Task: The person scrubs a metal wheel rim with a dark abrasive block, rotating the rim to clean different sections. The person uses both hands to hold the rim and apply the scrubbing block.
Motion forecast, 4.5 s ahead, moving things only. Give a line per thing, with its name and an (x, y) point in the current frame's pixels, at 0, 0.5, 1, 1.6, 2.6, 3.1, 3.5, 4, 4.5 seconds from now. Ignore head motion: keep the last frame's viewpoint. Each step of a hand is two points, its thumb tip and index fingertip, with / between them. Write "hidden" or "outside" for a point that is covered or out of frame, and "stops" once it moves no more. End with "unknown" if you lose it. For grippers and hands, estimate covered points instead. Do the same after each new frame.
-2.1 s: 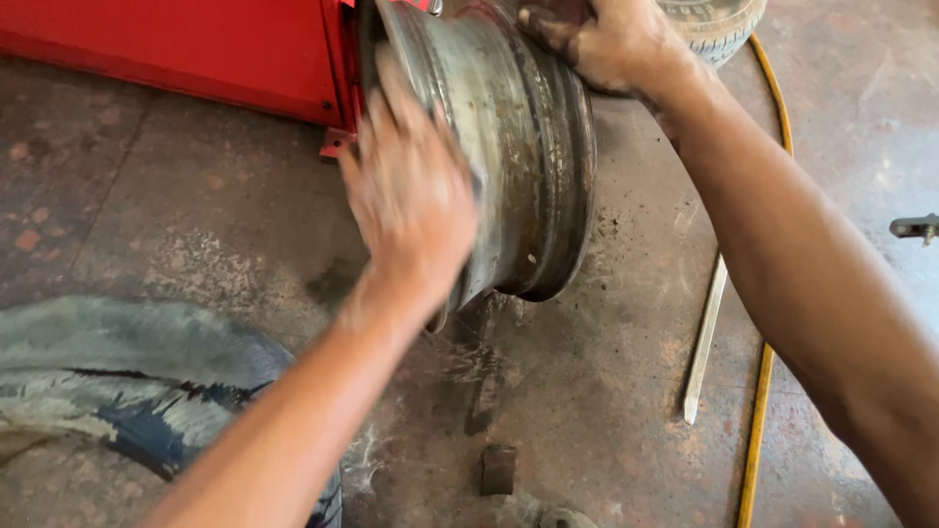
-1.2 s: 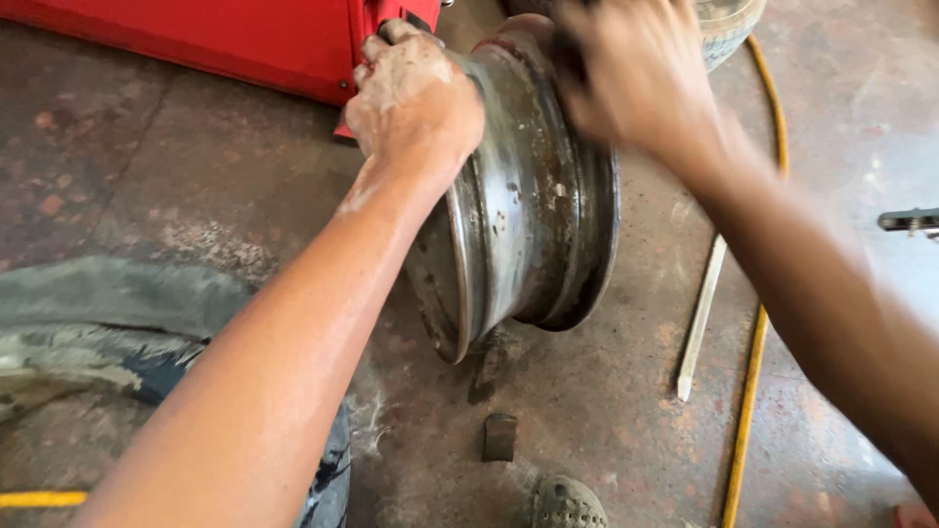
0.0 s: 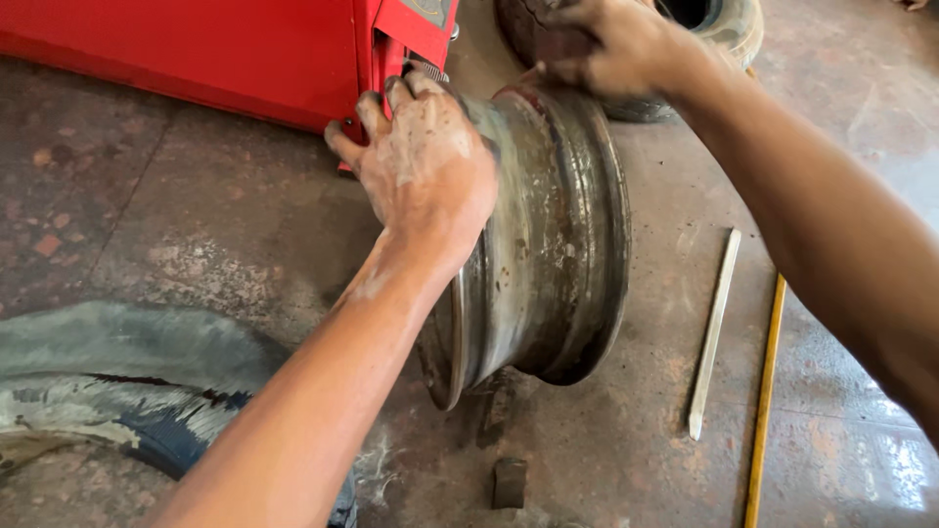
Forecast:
metal wheel rim: (514, 235) (510, 235) (502, 218) (502, 193) (500, 207) (498, 199) (503, 200) (501, 187) (511, 195)
dark reddish-brown abrasive block: (562, 43) (558, 46) (566, 90) (637, 209) (547, 13) outside (536, 12) (545, 37) (526, 20)
left hand: (452, 123)/(412, 90) (445, 78)/(420, 69) (437, 61)/(406, 13) (413, 45)/(402, 49) (401, 44)/(357, 22) (413, 43)/(360, 26) (410, 41)/(363, 28) (412, 27)/(366, 16) (409, 15)/(378, 21)
right hand: (547, 67)/(545, 24) (546, 74)/(533, 35) (574, 100)/(572, 64) (602, 202)/(616, 190) (530, 57)/(537, 20) (530, 34)/(530, 4) unknown

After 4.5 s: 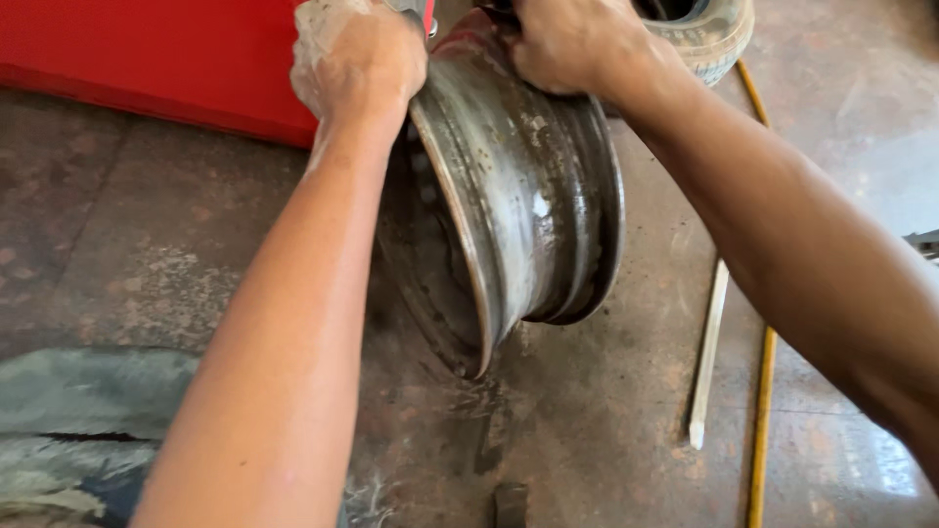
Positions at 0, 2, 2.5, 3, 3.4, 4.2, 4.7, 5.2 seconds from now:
metal wheel rim: (496, 191) (492, 227) (491, 231) (485, 221) (485, 220) (468, 223) (472, 213) (475, 206)
dark reddish-brown abrasive block: (506, 12) (559, 115) (551, 63) (520, 30) (522, 20) (547, 89) (507, 36) (508, 25)
left hand: (388, 8)/(357, 16) (424, 121)/(338, 73) (423, 118)/(358, 77) (407, 97)/(336, 62) (410, 121)/(325, 58) (420, 113)/(327, 54) (407, 82)/(355, 53) (397, 53)/(366, 32)
right hand: (514, 41)/(508, 17) (564, 139)/(602, 95) (551, 105)/(559, 69) (515, 71)/(509, 29) (512, 63)/(507, 27) (549, 146)/(546, 105) (523, 76)/(520, 25) (516, 61)/(522, 35)

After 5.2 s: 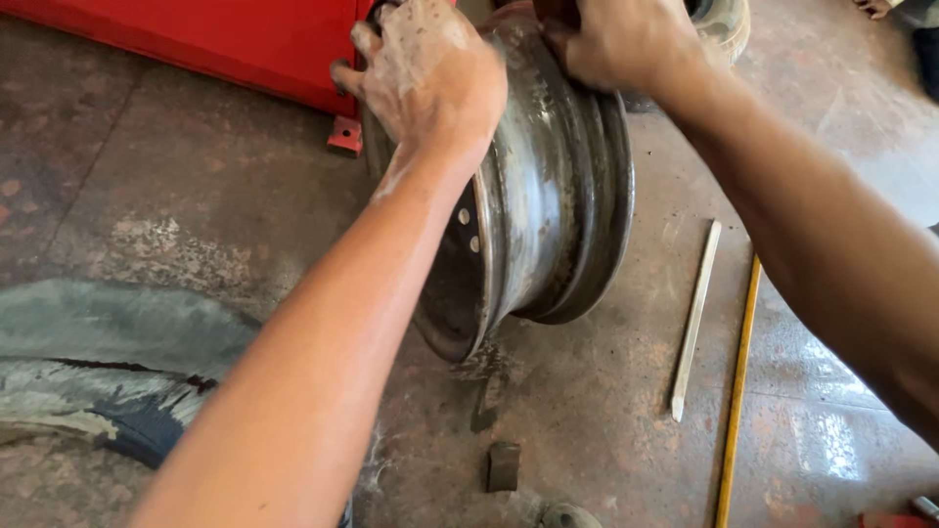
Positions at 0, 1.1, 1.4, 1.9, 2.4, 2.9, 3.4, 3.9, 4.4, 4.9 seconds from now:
metal wheel rim: (506, 183) (509, 184) (510, 184) (503, 186) (501, 180) (494, 180) (542, 191) (509, 226) (495, 193) (494, 193)
dark reddish-brown abrasive block: (556, 13) (616, 222) (627, 156) (628, 199) (612, 142) (592, 299) (656, 317) (712, 141) (619, 220) (614, 190)
right hand: (561, 48)/(567, 24) (592, 202)/(605, 195) (583, 150)/(605, 136) (590, 167)/(603, 159) (584, 130)/(588, 98) (567, 285)/(571, 275) (633, 311)/(635, 297) (676, 138)/(685, 129) (594, 180)/(607, 156) (581, 175)/(598, 152)

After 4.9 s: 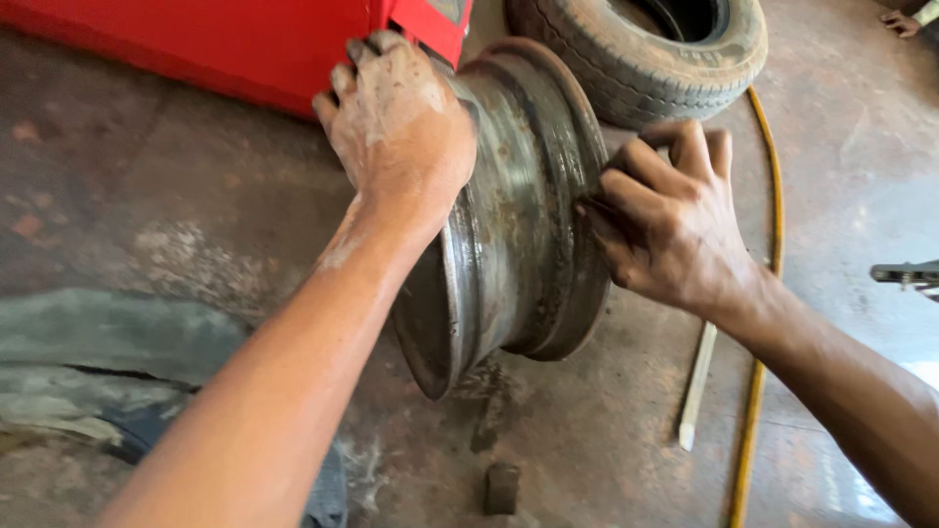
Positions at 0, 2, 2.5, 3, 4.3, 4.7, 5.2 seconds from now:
metal wheel rim: (491, 217) (478, 201) (491, 199) (493, 217) (498, 224) (521, 253) (520, 286)
dark reddish-brown abrasive block: (613, 217) hidden (556, 53) (584, 147) (648, 43) (695, 282) (679, 301)
left hand: (428, 94)/(383, 56) (405, 52)/(374, 38) (471, 211)/(398, 129) (431, 88)/(381, 35) (431, 76)/(393, 58) (473, 167)/(373, 96) (436, 159)/(370, 87)

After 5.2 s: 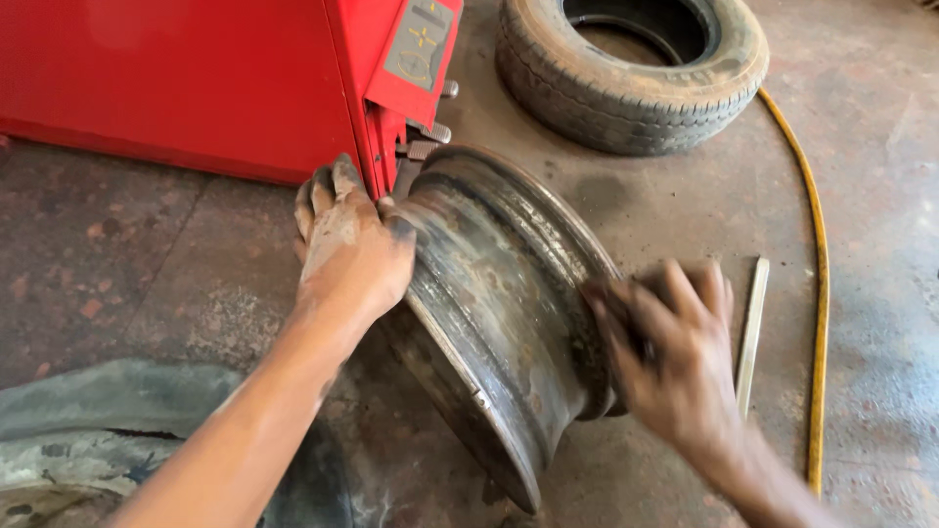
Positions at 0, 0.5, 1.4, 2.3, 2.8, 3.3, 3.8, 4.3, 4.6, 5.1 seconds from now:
metal wheel rim: (491, 315) (495, 316) (489, 295) (488, 318) (486, 322) (498, 313) (499, 295) (493, 271) stops
dark reddish-brown abrasive block: (624, 315) (551, 225) (580, 308) (566, 312) (556, 260) (569, 372) (586, 379) (603, 324) (584, 230) (595, 273)
left hand: (397, 211)/(337, 160) (422, 241)/(373, 170) (422, 176)/(407, 134) (428, 208)/(404, 189) (434, 213)/(409, 194) (438, 175)/(408, 159) (424, 183)/(387, 170) (428, 178)/(382, 164) (423, 151)/(392, 152) (427, 165)/(391, 159)
right hand: (595, 309)/(598, 282) (541, 234)/(550, 217) (566, 312)/(574, 281) (541, 283)/(556, 269) (546, 249)/(555, 230) (547, 360)/(553, 324) (570, 362)/(582, 344) (578, 305)/(586, 284) (566, 233)/(566, 216) (558, 245)/(560, 232)

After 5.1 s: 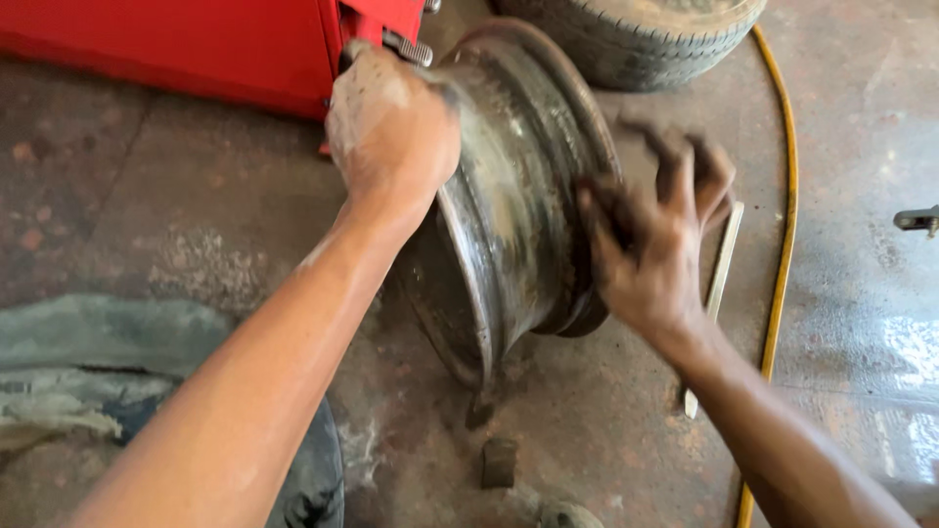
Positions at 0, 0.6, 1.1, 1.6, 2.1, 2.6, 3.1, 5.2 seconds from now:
metal wheel rim: (491, 202) (488, 207) (488, 201) (488, 206) (490, 208) (491, 207) (484, 211) (476, 191)
dark reddish-brown abrasive block: (613, 213) (613, 193) (601, 275) (625, 250) (588, 123) (618, 301) (588, 183) (569, 205)
left hand: (425, 79)/(383, 68) (406, 77)/(376, 72) (425, 94)/(382, 77) (415, 103)/(368, 69) (424, 115)/(367, 75) (437, 113)/(372, 75) (440, 123)/(361, 69) (400, 62)/(382, 63)
right hand: (575, 180)/(577, 166) (567, 170)/(573, 170) (592, 264)/(597, 241) (595, 205)/(631, 210) (591, 143)/(612, 144) (586, 277)/(597, 260) (562, 164)/(574, 145) (545, 188)/(572, 166)

